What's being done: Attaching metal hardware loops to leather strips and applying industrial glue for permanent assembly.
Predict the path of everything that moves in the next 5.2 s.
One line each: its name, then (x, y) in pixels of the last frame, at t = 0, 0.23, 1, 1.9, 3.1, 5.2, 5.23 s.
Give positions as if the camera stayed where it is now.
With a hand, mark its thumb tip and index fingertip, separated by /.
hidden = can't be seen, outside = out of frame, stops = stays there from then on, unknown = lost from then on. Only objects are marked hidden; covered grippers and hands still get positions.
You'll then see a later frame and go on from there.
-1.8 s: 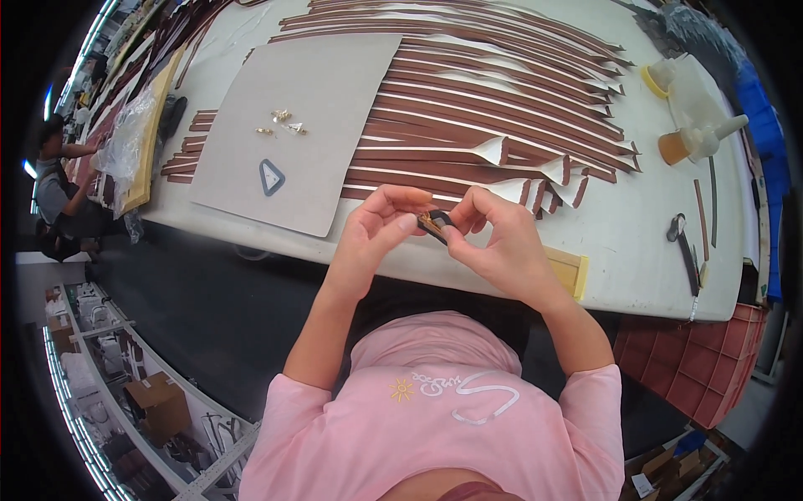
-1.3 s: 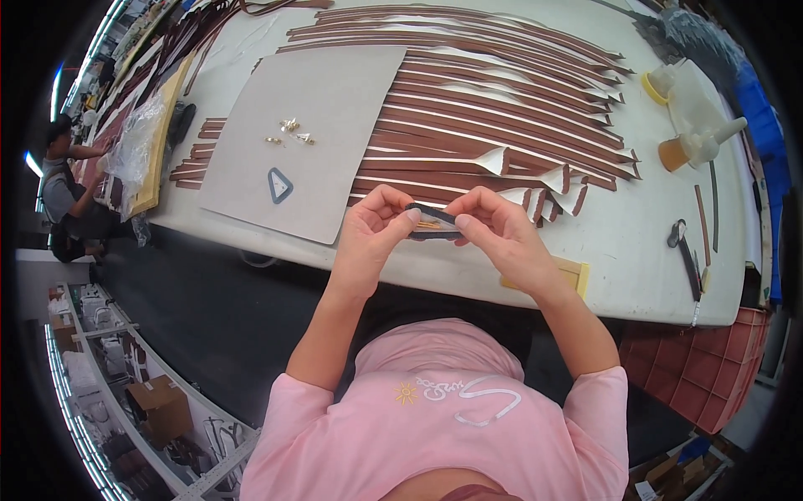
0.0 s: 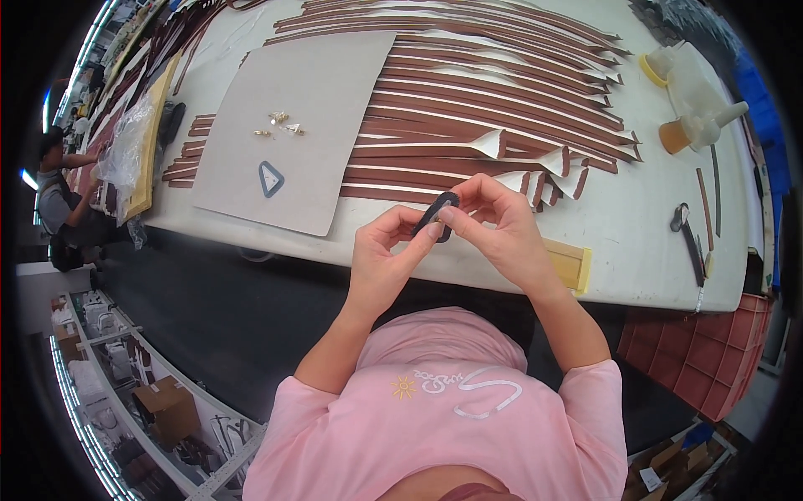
left hand: (437, 229)/(438, 224) (439, 234)/(439, 230) (438, 229)/(439, 224) (432, 228)/(433, 229) (432, 219)/(436, 216) (426, 203)/(427, 209) (430, 204)/(430, 210)
right hand: (446, 214)/(447, 203) (447, 220)/(451, 212) (450, 222)/(453, 220) (454, 207)/(463, 212) (443, 233)/(452, 232) (435, 228)/(440, 229) (435, 228)/(441, 230)

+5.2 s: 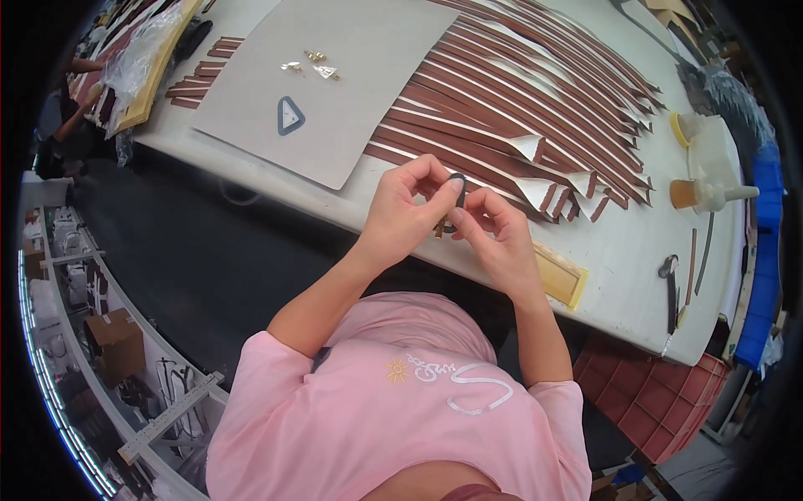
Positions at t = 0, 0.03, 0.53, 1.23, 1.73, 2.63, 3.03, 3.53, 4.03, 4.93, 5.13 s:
dark triangular leather piece with gold metal clip: (453, 204) (455, 203) (476, 201) (465, 205) (453, 222) (463, 216) (459, 216) (453, 222) stops
left hand: (459, 185)/(457, 191) (462, 187)/(459, 193) (454, 198)/(453, 195) (455, 204)/(454, 203) (449, 209)/(446, 213) (449, 219)/(452, 210) (454, 220)/(449, 215) (447, 214)/(438, 224) (439, 206)/(435, 230) (439, 201)/(432, 230) (447, 199)/(443, 227)
right hand: (458, 212)/(461, 215) (459, 213)/(462, 215) (475, 211)/(481, 201) (477, 210)/(479, 211) (461, 218)/(471, 218) (479, 204)/(475, 206) (474, 207)/(471, 208) (466, 215)/(473, 217) (467, 207)/(470, 217) (464, 212)/(468, 220) (460, 215)/(467, 223)

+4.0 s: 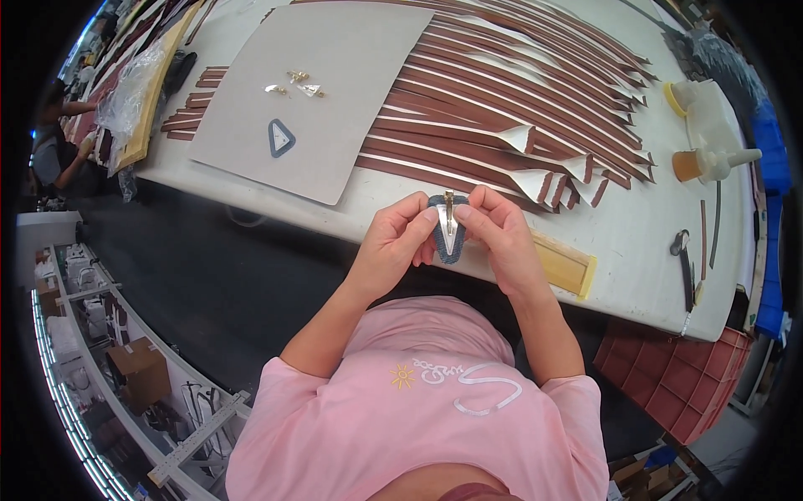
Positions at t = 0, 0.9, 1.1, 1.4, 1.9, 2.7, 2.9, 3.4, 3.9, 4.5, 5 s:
left hand: (433, 209)/(432, 233) (433, 204)/(430, 234) (441, 201)/(441, 229) (450, 205)/(441, 228) (449, 218)/(441, 229) (441, 216)/(438, 231) (446, 225)/(443, 228) (423, 221)/(435, 229) (429, 208)/(428, 229) (441, 217)/(437, 227) (435, 240)/(437, 221)

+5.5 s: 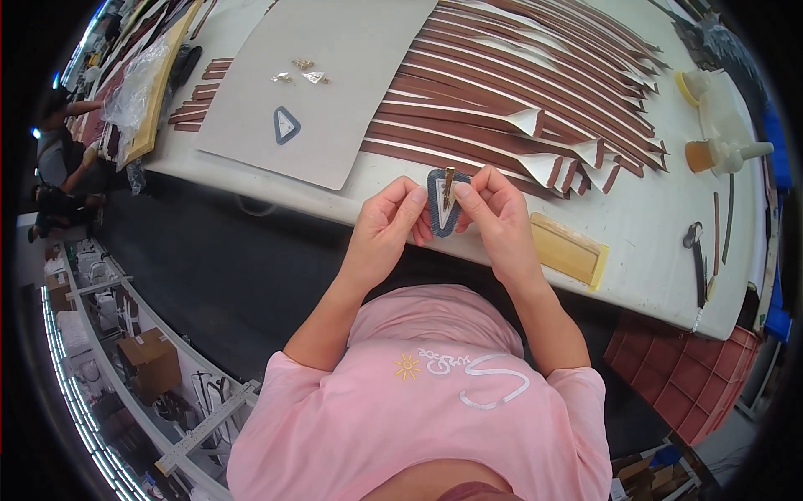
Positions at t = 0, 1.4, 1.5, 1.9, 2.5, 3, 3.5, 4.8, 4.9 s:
dark triangular leather piece with gold metal clip: (445, 200) (429, 201) (430, 202) (426, 205) (429, 202) (435, 214) (422, 199) (459, 208) (468, 211)
left hand: (421, 191)/(431, 210) (415, 187)/(413, 212) (418, 191)/(413, 213) (411, 190)/(410, 213) (416, 189)/(411, 215) (421, 193)/(416, 219) (398, 186)/(399, 212) (439, 191)/(437, 218) (448, 193)/(447, 220)
right hand: (460, 186)/(467, 200) (439, 199)/(430, 204) (436, 197)/(426, 200) (440, 208)/(436, 211) (485, 180)/(476, 194) (431, 178)/(438, 162) (403, 215)/(435, 151) (508, 199)/(501, 218) (512, 203)/(501, 226)

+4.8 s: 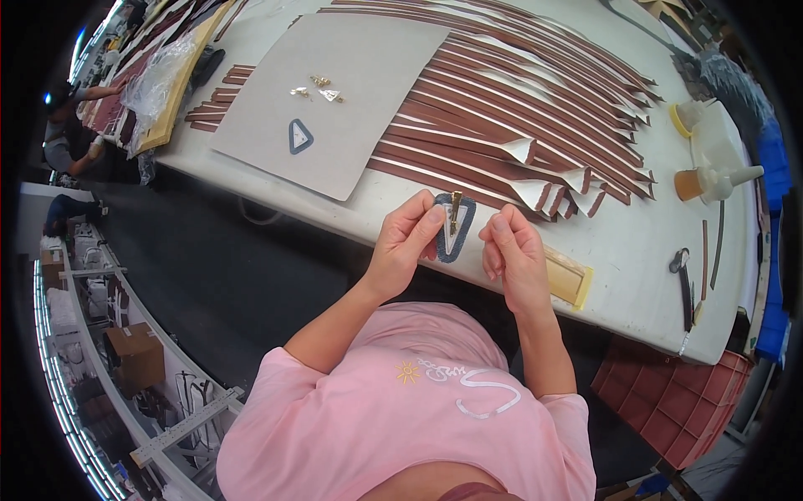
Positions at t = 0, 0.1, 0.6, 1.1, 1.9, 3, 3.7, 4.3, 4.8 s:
dark triangular leather piece with gold metal clip: (453, 224) (461, 227) (473, 235) (462, 232) (441, 207) (422, 176) (453, 213) (454, 213) (455, 230)
amber glue squeeze bottle: (694, 184) (694, 184) (694, 184) (694, 184) (694, 184) (752, 246) (601, 163) (582, 167) (595, 183)
left hand: (437, 207)/(433, 232) (444, 210)/(442, 234) (462, 210)/(457, 239) (465, 237)/(459, 238) (434, 200)/(437, 199) (415, 173)/(423, 166) (446, 203)/(449, 195) (451, 210)/(457, 202) (453, 222)/(461, 222)
right hand: (499, 218)/(491, 236) (501, 223)/(490, 243) (492, 221)/(489, 237) (478, 219)/(480, 234) (527, 196)/(517, 216) (765, 267)/(766, 216) (651, 136)/(597, 112) (626, 159)/(593, 125) (636, 174)/(607, 140)

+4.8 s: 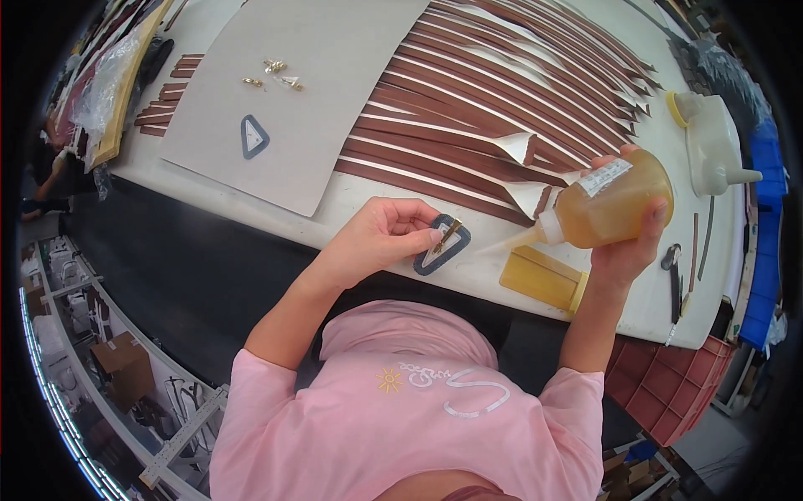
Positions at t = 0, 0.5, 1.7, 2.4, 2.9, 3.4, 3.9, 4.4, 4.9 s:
amber glue squeeze bottle: (610, 200) (587, 198) (580, 202) (576, 202) (597, 207) (578, 215) (577, 218) stops
right hand: (660, 201)/(622, 144) (634, 188)/(603, 144) (634, 196)/(612, 144) (630, 199)/(607, 142) (665, 213)/(621, 148) (634, 229)/(618, 151) (633, 236)/(620, 154) (634, 242)/(622, 156) (634, 248)/(624, 157)

